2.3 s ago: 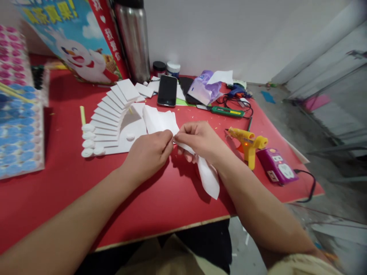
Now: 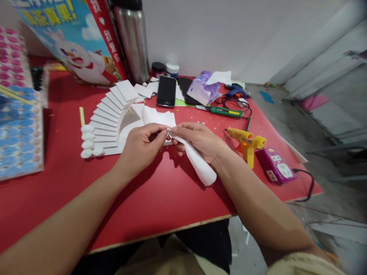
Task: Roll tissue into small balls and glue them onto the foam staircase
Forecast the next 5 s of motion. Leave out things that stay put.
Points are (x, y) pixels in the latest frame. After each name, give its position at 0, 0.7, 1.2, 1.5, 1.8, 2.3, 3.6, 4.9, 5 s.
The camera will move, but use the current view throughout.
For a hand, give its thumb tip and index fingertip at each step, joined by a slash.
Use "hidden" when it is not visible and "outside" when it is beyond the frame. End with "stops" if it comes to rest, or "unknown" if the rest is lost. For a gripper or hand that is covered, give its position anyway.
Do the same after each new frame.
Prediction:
right hand: (169, 130)/(175, 134) (168, 134)/(175, 136) (170, 132)/(175, 133) (168, 131)/(176, 131) (176, 112)/(180, 124) (165, 126)/(171, 139) (167, 125)/(174, 134) (170, 128)/(175, 134) (170, 130)/(174, 134)

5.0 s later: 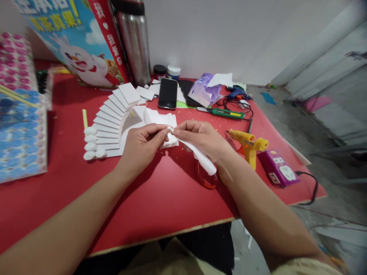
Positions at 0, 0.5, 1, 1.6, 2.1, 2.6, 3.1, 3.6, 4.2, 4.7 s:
white tissue strip: (198, 154) (188, 160) (196, 155) (195, 154) (195, 150) (188, 153) (188, 152) (186, 154) (194, 153) (180, 145)
right hand: (172, 132)/(176, 136) (171, 132)/(173, 138) (173, 134)/(177, 138) (176, 122)/(180, 133) (171, 134)/(177, 137) (171, 132)/(175, 137) (172, 131)/(177, 133) (173, 129)/(177, 135) (174, 123)/(172, 134) (169, 130)/(173, 136)

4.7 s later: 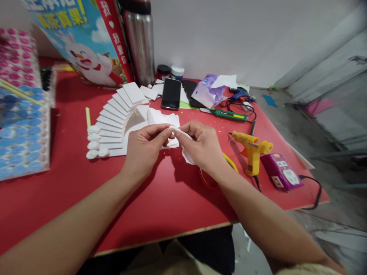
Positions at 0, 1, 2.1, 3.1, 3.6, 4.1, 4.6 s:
white tissue strip: (184, 147) (184, 155) (191, 148) (181, 142) (182, 142) (184, 142) (187, 142)
left hand: (175, 128)/(174, 128) (175, 136)/(182, 127) (177, 131)/(178, 131) (179, 131)/(174, 130) (176, 132)/(177, 131) (183, 137)/(182, 133) (178, 132)/(179, 130)
right hand: (173, 131)/(176, 137) (177, 131)/(176, 144) (181, 118)/(175, 136) (176, 132)/(177, 140) (178, 133)/(177, 139) (179, 134)/(181, 141) (184, 119)/(180, 133)

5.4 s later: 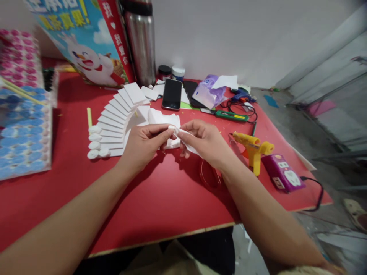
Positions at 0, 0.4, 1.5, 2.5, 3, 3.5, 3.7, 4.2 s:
right hand: (173, 132)/(179, 133) (174, 134)/(179, 141) (174, 131)/(180, 136) (178, 134)/(178, 138) (180, 135)/(181, 141) (177, 134)/(181, 142) (188, 114)/(174, 133) (177, 129)/(177, 140)

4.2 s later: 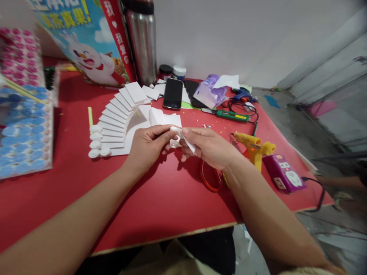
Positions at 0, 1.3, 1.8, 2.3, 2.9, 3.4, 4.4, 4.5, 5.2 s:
left hand: (178, 131)/(179, 131) (182, 135)/(182, 134) (183, 136)/(183, 134) (181, 132)/(180, 130) (181, 135)/(178, 131) (184, 141)/(181, 134) (184, 140)/(180, 138) (184, 140)/(181, 138) (180, 144)/(178, 143)
right hand: (178, 129)/(178, 140) (183, 135)/(182, 144) (180, 134)/(184, 148) (181, 127)/(180, 136) (181, 135)/(180, 142) (182, 139)/(181, 146) (180, 140)/(181, 147) stops

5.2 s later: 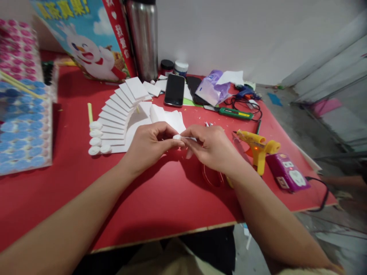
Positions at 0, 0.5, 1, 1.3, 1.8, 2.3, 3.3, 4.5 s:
white tissue strip: (179, 137) (180, 133) (187, 136) (185, 134) (181, 133) (180, 132) (179, 135) (178, 136)
left hand: (181, 142)/(179, 141) (183, 138)/(184, 134) (182, 134)/(184, 133) (182, 134)/(184, 133) (183, 134)/(185, 134) (187, 135)/(182, 133) (184, 138)/(183, 133) (183, 139)/(184, 136)
right hand: (184, 140)/(180, 144) (179, 135)/(181, 141) (187, 122)/(186, 131) (184, 126)/(189, 134) (176, 136)/(187, 137) (181, 133)/(185, 139) (183, 136)/(184, 141) (180, 136)/(186, 137)

